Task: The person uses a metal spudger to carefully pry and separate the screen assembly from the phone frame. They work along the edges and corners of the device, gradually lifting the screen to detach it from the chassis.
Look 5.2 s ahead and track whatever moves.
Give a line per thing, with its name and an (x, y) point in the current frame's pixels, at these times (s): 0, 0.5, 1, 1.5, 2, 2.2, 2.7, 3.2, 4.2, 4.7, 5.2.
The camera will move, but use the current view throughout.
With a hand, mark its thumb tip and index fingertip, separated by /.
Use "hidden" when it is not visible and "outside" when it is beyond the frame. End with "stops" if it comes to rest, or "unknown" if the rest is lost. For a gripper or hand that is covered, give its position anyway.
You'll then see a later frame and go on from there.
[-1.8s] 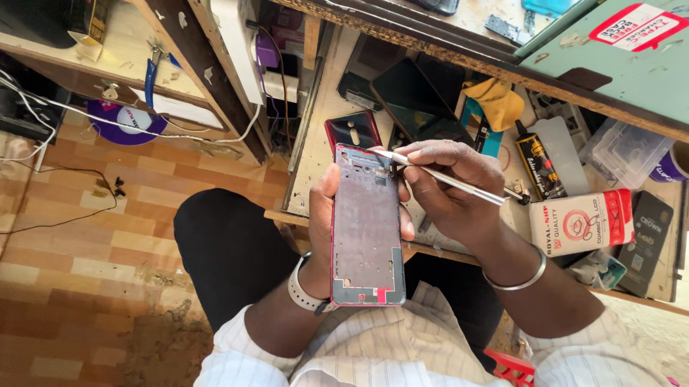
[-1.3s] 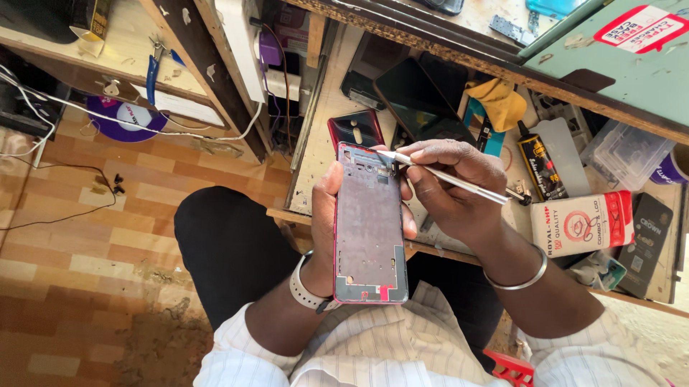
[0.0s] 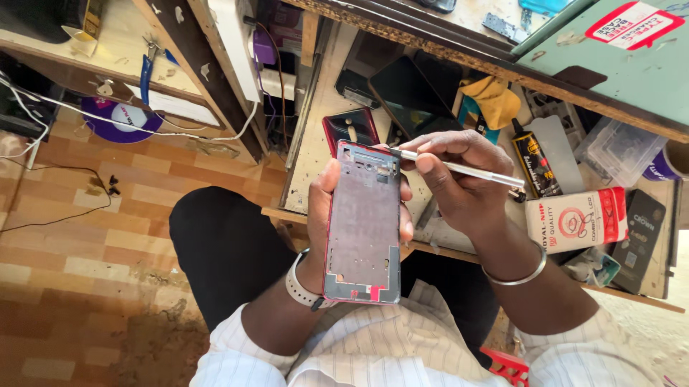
red-edged phone frame: (364, 224) (367, 223) (372, 226) (366, 222) (366, 218) (367, 220) (367, 220) (378, 227) (380, 228) (389, 235) (393, 241)
metal spudger blade tool: (454, 168) (448, 167) (447, 171) (449, 164) (443, 167) (445, 167) (443, 166) (439, 171) (460, 156) (426, 163) (434, 169)
left hand: (327, 159)/(396, 172) (328, 159)/(396, 167) (337, 162)/(399, 175) (335, 157)/(399, 170) (330, 156)/(388, 155) (331, 158)/(393, 161) (330, 157)/(394, 162) (349, 161)/(407, 190) (366, 162)/(405, 185) (382, 167)/(421, 189) (390, 174)/(420, 188)
right hand: (424, 157)/(425, 151) (415, 157)/(419, 152) (409, 163)/(415, 156) (417, 158)/(417, 148) (409, 159)/(411, 150) (411, 160)/(412, 149) (411, 162)/(412, 150) (404, 165)/(403, 156) (427, 139)/(438, 129) (411, 154)/(411, 143) (408, 162)/(412, 153)

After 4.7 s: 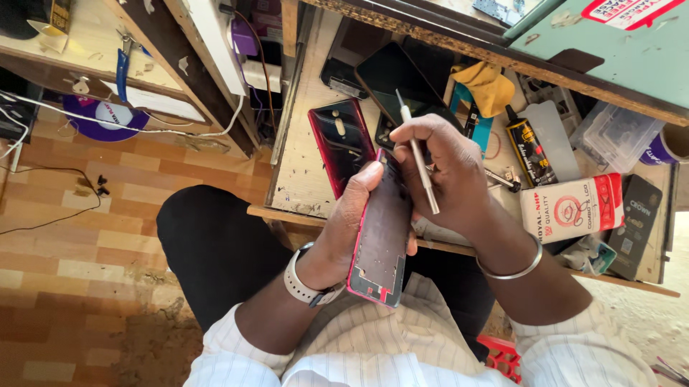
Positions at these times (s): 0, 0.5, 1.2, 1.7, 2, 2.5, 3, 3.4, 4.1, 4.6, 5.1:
red-edged phone frame: (382, 230) (386, 237) (391, 240) (390, 238) (388, 237) (384, 231) (376, 237) (370, 235) (370, 233) (364, 225) (360, 238)
metal spudger blade tool: (418, 155) (427, 161) (421, 171) (425, 169) (427, 164) (475, 145) (434, 159) (434, 155) (437, 154) (460, 155) (441, 190)
left hand: (372, 160)/(414, 181) (382, 168)/(413, 181) (390, 177)/(411, 193) (388, 176)/(410, 192) (388, 173)/(410, 189) (379, 169)/(404, 188) (386, 168)/(421, 203) (380, 166)/(422, 193) (371, 162)/(417, 186) (351, 154)/(400, 182) (335, 164)/(398, 192)
right hand: (403, 146)/(402, 135) (400, 154)/(403, 145) (403, 160)/(405, 153) (403, 160)/(407, 154) (406, 153)/(411, 147) (446, 149)/(448, 139) (405, 152)/(408, 149) (408, 147)/(417, 139) (395, 158)/(409, 143) (422, 152)/(428, 134) (403, 177)/(414, 163)

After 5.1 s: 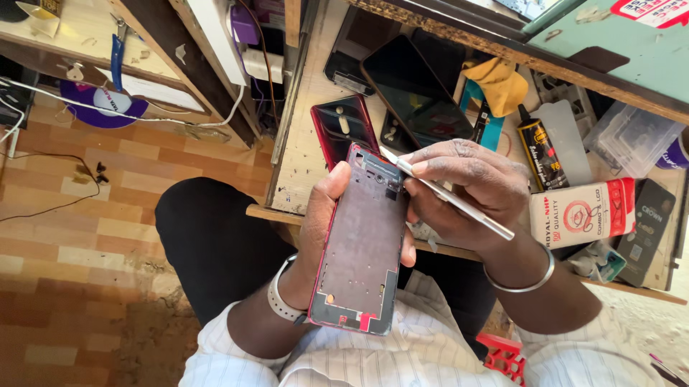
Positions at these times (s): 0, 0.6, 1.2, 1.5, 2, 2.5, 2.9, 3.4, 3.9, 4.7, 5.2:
metal spudger blade tool: (448, 195) (440, 190) (454, 184) (447, 183) (442, 180) (455, 170) (453, 173) (453, 160) (455, 156) (463, 174) (449, 155)
left hand: (337, 163)/(402, 194) (340, 165)/(401, 191) (338, 157)/(406, 184) (342, 159)/(405, 188) (345, 161)/(404, 187) (340, 152)/(410, 172) (344, 156)/(407, 183) (357, 159)/(414, 179) (362, 160)/(423, 178) (359, 155)/(416, 177) (355, 149)/(414, 171)
right hand: (408, 179)/(420, 166) (399, 178)/(408, 167) (413, 176)/(422, 164) (405, 174)/(415, 165) (403, 172)/(409, 162) (414, 163)/(423, 150) (411, 167)/(418, 158) (413, 163)/(421, 151) (419, 164)/(426, 155) (418, 158)/(426, 159) (408, 156)/(416, 144)

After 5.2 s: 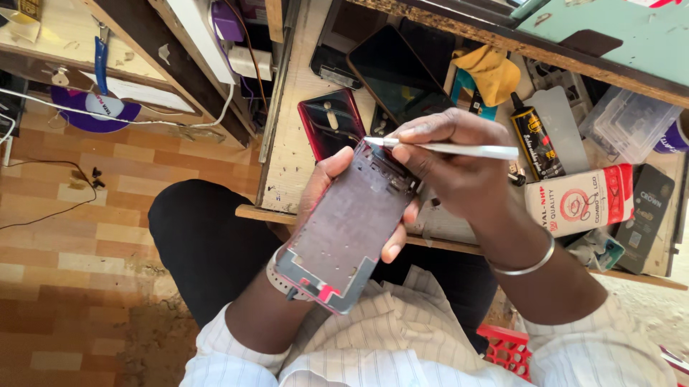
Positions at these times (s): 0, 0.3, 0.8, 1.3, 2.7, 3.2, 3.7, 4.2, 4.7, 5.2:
red-edged phone frame: (348, 227) (353, 232) (367, 236) (368, 232) (367, 227) (373, 229) (380, 168) (321, 188) (318, 189) (333, 192)
metal spudger blade tool: (441, 147) (460, 123) (457, 129) (454, 128) (480, 131) (438, 148) (468, 118) (450, 187) (442, 189) (429, 187)
left hand: (345, 145)/(406, 165) (365, 150)/(422, 187) (380, 162)/(430, 202) (372, 149)/(431, 186) (371, 150)/(426, 190) (375, 144)/(431, 166) (266, 260)/(327, 115) (259, 197)/(309, 133) (251, 192)/(304, 134) (270, 188)/(317, 133)
right hand: (400, 150)/(407, 137) (435, 131)/(420, 110) (410, 136)/(411, 123) (405, 142)/(404, 120) (455, 112)/(434, 112) (398, 162)/(398, 143) (436, 118)/(438, 104) (404, 173)/(413, 153) (396, 181)/(404, 169) (386, 178)/(403, 170)

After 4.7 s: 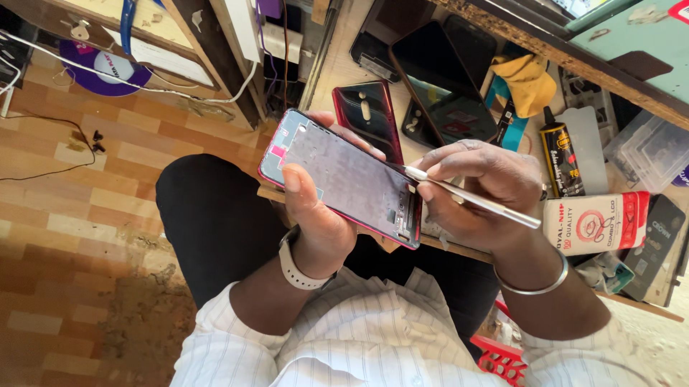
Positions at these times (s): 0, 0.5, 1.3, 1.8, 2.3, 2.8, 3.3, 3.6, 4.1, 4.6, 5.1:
red-edged phone frame: (342, 180) (355, 185) (348, 178) (339, 171) (342, 171) (348, 174) (343, 171) (339, 169) (347, 173) stops
metal spudger blade tool: (468, 196) (455, 192) (448, 194) (462, 201) (452, 196) (436, 190) (453, 189) (451, 192) (446, 198) (445, 200) (434, 197)
left hand: (279, 175)/(333, 122) (297, 172)/(344, 123) (284, 156)/(336, 117) (272, 154)/(324, 113) (281, 156)/(332, 115) (284, 153)/(344, 120) (276, 154)/(331, 112) (270, 154)/(330, 116) (284, 161)/(335, 114) (295, 168)/(332, 116) (289, 160)/(341, 116)
right hand: (421, 181)/(433, 171) (411, 177)/(431, 172) (403, 174)/(425, 173) (411, 174)/(437, 183) (406, 169)/(431, 175) (397, 174)/(420, 173) (402, 173)/(424, 164) (402, 169)/(423, 167) (401, 169)/(423, 174) (396, 167)/(417, 172) (392, 171)/(412, 172)

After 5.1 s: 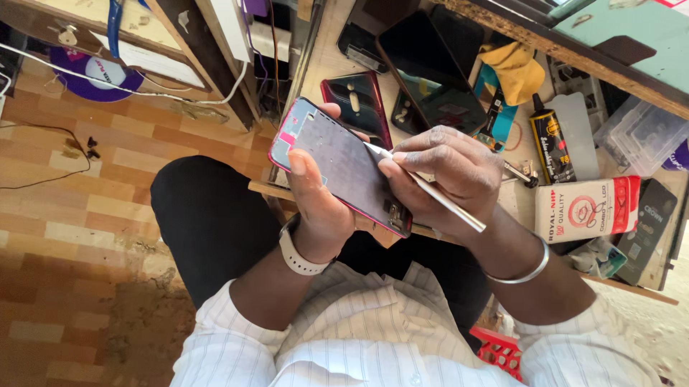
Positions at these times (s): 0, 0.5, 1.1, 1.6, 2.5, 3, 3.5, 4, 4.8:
red-edged phone frame: (341, 167) (347, 170) (353, 174) (355, 172) (364, 178) (381, 188) (359, 176) (369, 177) (360, 171)
metal spudger blade tool: (426, 187) (436, 194) (430, 185) (432, 186) (443, 198) (439, 177) (432, 194) (437, 148) (434, 160)
left hand: (281, 156)/(332, 111) (296, 161)/(332, 114) (304, 152)/(348, 119) (312, 152)/(355, 119) (329, 149)/(367, 117) (367, 169)/(391, 145) (320, 153)/(357, 121) (336, 159)/(369, 125) (329, 156)/(357, 117)
right hand: (384, 163)/(404, 164) (391, 166)/(408, 166) (387, 159)/(409, 158) (391, 158)/(410, 157) (396, 163)/(416, 165) (397, 139)/(418, 141) (391, 161)/(414, 166) (386, 162)/(394, 132) (398, 144)/(410, 137)

